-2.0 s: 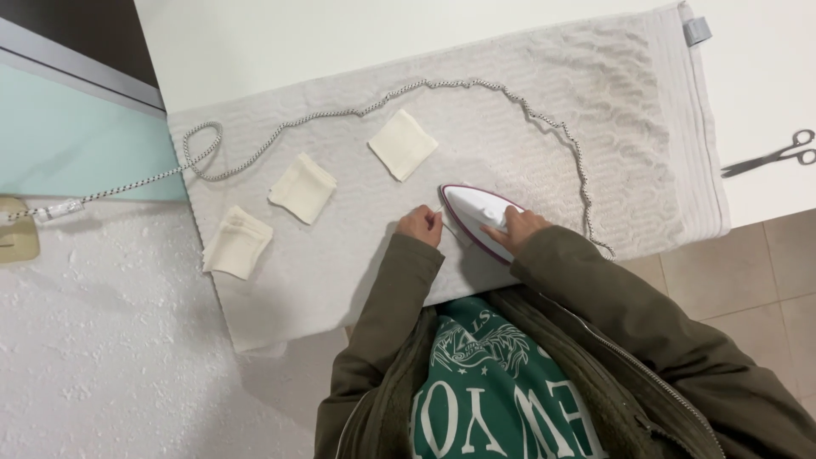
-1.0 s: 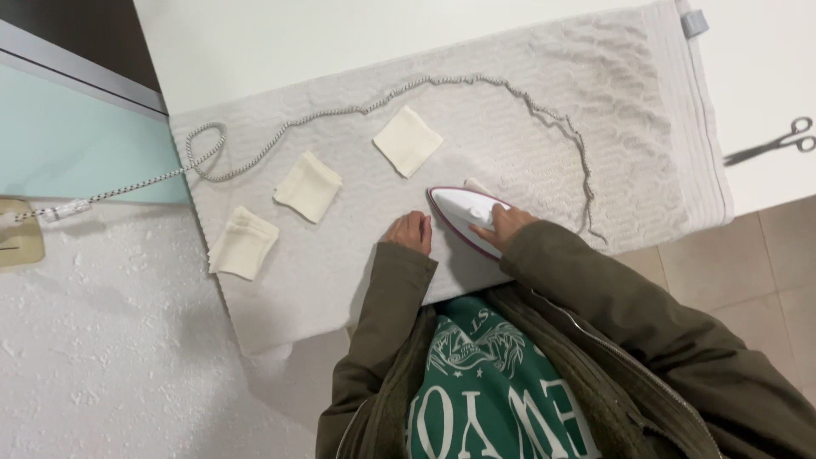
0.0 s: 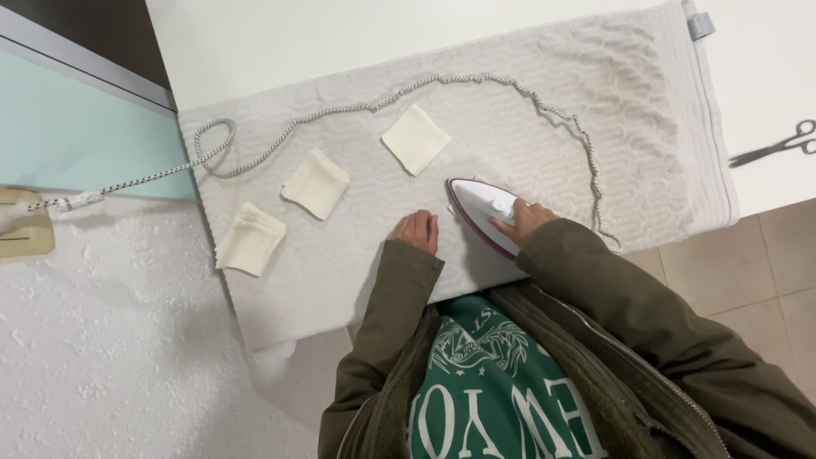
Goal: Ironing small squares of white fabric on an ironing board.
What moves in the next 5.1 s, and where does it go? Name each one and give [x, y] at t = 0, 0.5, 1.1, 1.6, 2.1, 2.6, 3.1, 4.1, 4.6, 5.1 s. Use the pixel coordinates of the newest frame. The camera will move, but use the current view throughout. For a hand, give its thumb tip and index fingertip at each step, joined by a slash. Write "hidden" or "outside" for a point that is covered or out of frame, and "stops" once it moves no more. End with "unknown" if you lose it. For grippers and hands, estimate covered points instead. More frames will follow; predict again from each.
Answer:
white and purple iron: [491, 213] [494, 206] [498, 201] [500, 197] [504, 196] [543, 175] [483, 209] [487, 203] [526, 200] [557, 198]
white fabric square: [478, 207] [478, 207] [478, 207] [478, 207] [478, 207] [478, 207] [478, 207] [478, 207] [483, 210] [465, 185]
left hand: [434, 217]/[428, 223] [455, 233]/[457, 214] [454, 232]/[458, 216] [451, 230]/[457, 215] [450, 230]/[457, 215] [450, 231]/[456, 216] [443, 224]/[443, 219] [442, 222]/[441, 219] [474, 204]/[463, 194] [468, 189]/[464, 179]
right hand: [491, 221]/[519, 216] [493, 213]/[520, 209] [499, 205]/[526, 201] [502, 202]/[530, 199] [506, 202]/[536, 200] [539, 186]/[567, 190] [482, 221]/[510, 217] [487, 211]/[516, 212] [526, 206]/[555, 207] [558, 204]/[588, 207]

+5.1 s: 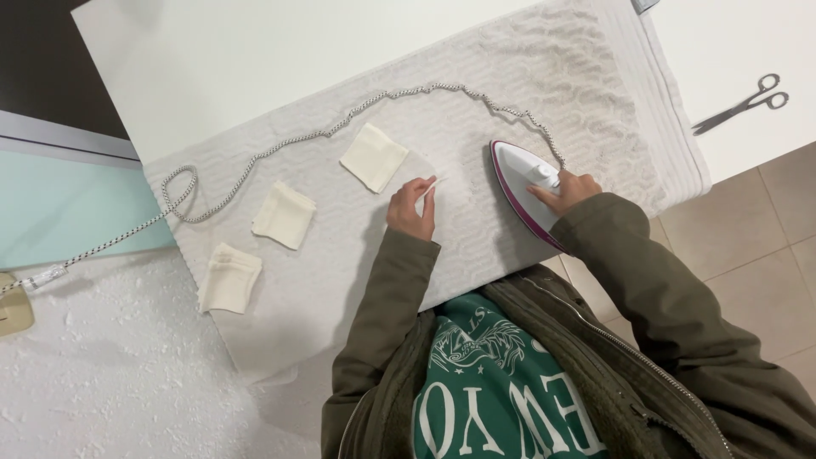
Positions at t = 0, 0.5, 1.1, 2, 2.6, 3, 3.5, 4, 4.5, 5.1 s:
white and purple iron: [528, 185] [482, 201] [448, 206] [444, 212] [452, 197] [473, 185] [496, 168] [496, 176] [507, 175] [508, 173]
white fabric square: [427, 190] [434, 201] [434, 201] [434, 201] [434, 201] [433, 202] [432, 194] [390, 164] [377, 160] [362, 151]
left hand: [432, 192]/[426, 183] [429, 224]/[428, 211] [406, 227]/[409, 217] [403, 235]/[408, 220] [408, 210]/[403, 194] [421, 199]/[406, 195] [420, 201]/[410, 194] [371, 156]/[363, 121] [370, 149]/[362, 116] [315, 226]/[300, 213]
right hand: [529, 191]/[560, 189] [488, 212]/[509, 208] [451, 217]/[476, 211] [451, 220]/[472, 210] [455, 205]/[479, 196] [476, 190]/[504, 184] [497, 172]/[525, 169] [497, 180]/[524, 176] [507, 179]/[535, 173] [510, 172]/[538, 168]

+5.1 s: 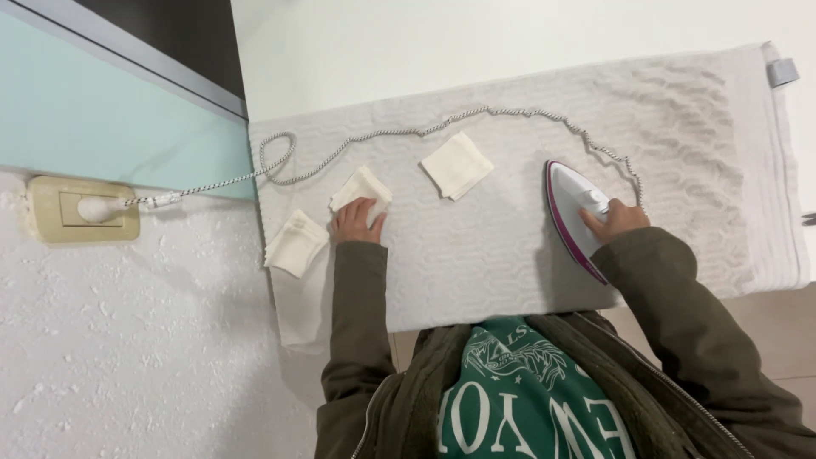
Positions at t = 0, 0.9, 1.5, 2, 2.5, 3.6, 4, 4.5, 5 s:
white and purple iron: [578, 213] [575, 207] [525, 231] [520, 231] [515, 223] [514, 226] [515, 227] stops
white fabric square: [361, 196] [493, 220] [519, 223] stops
left hand: [383, 218]/[373, 202] [470, 218]/[466, 202] [487, 221]/[479, 207] [483, 221]/[480, 204] [463, 220]/[465, 210] [474, 226]/[470, 198] [478, 231]/[456, 200] stops
right hand: [580, 212]/[609, 214] [572, 212]/[604, 216] [527, 239]/[550, 238] [521, 241]/[546, 241] [518, 234]/[542, 237] [518, 235]/[544, 236] [518, 235]/[544, 237] [519, 236]/[543, 237] [522, 237]/[550, 239]

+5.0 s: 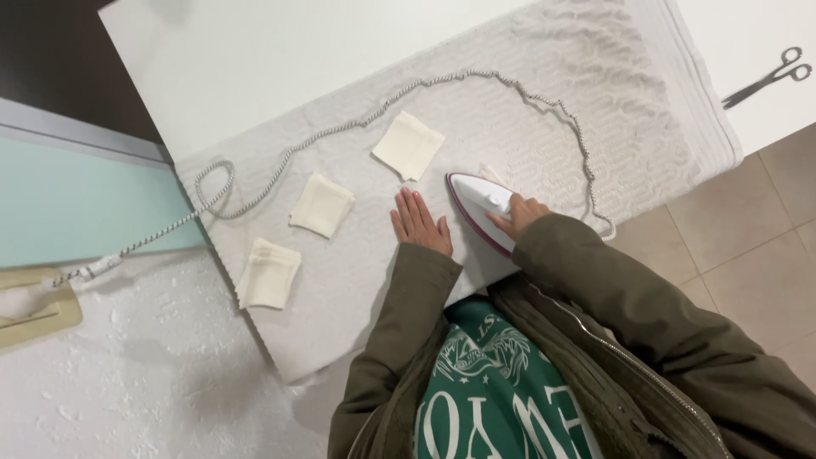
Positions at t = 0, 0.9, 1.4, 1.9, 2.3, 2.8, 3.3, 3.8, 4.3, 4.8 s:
white and purple iron: [485, 209] [483, 210] [484, 207] [483, 201] [497, 202] [496, 194] [496, 187] [527, 191] [490, 205] [477, 200]
left hand: [443, 217]/[412, 193] [442, 220]/[412, 194] [442, 220]/[411, 194] [443, 220]/[414, 195] [470, 239]/[461, 207] [472, 239]/[462, 207] [472, 241]/[462, 208] [472, 241]/[462, 209] [456, 237]/[431, 206] [450, 238]/[430, 205]
right hand: [488, 217]/[517, 211] [488, 218]/[513, 210] [489, 215]/[514, 212] [487, 210]/[513, 207] [499, 209]/[528, 207] [497, 201]/[526, 196] [498, 193]/[526, 193] [530, 194]/[558, 194] [492, 213]/[516, 205] [480, 208]/[505, 202]

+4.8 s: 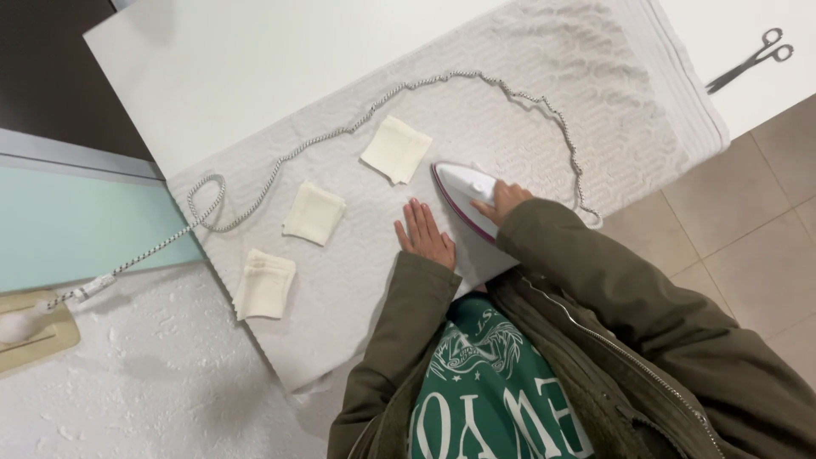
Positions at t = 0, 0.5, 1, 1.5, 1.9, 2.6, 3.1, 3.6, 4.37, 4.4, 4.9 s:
white and purple iron: [469, 196] [469, 193] [495, 192] [530, 178] [531, 178] [476, 202] [470, 206] [459, 208] [468, 204] [466, 203] [513, 179]
white fabric square: [471, 203] [471, 203] [471, 203] [473, 208] [435, 185] [465, 212] stops
left hand: [445, 236]/[422, 205] [447, 235]/[423, 205] [449, 206]/[440, 197] [452, 206]/[440, 203] [437, 183]/[425, 176] [445, 234]/[446, 223] [427, 233]/[427, 224] [421, 236]/[424, 220] [421, 236]/[423, 220] [421, 236]/[423, 219] [448, 210]/[434, 204]
right hand: [473, 205]/[499, 197] [472, 201]/[501, 194] [496, 196]/[525, 192] [528, 184]/[559, 180] [533, 184]/[564, 179] [478, 212]/[503, 197] [473, 217]/[498, 207] [464, 217]/[491, 210] [468, 212]/[495, 203] [468, 212]/[495, 202] [515, 181]/[544, 178]

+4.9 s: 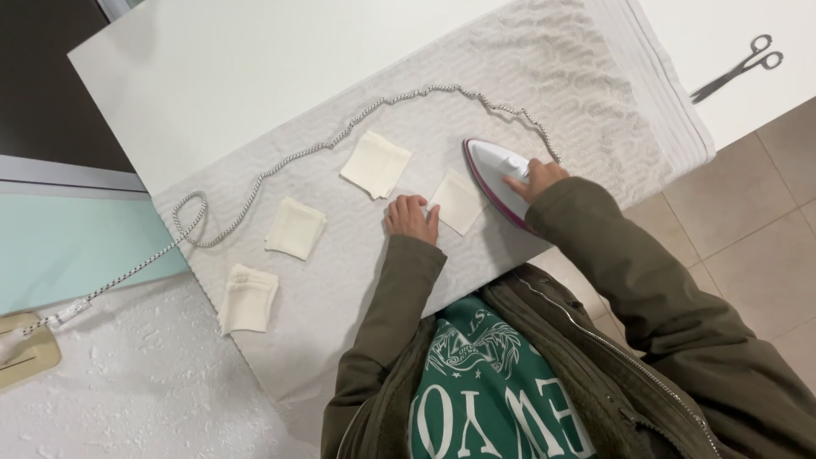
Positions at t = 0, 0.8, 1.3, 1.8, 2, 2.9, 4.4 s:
white and purple iron: [502, 179] [506, 180] [512, 186] [526, 183] [524, 183] [525, 179] [469, 211]
white fabric square: [456, 203] [416, 186] [387, 173] [380, 167] stops
white fabric square: [296, 228] [296, 228] [296, 228] [296, 228] [291, 234] [458, 215] [459, 215]
left hand: [438, 209]/[425, 203] [407, 184]/[404, 173] [377, 156]/[371, 140] [324, 236]/[314, 226] [325, 234]/[315, 222] [479, 226]/[480, 205] [443, 253]/[446, 242]
right hand: [504, 181]/[532, 178] [507, 183]/[534, 179] [510, 189]/[540, 183] [522, 182]/[553, 180] [521, 181]/[552, 177] [524, 186]/[557, 184] [471, 221]/[498, 208]

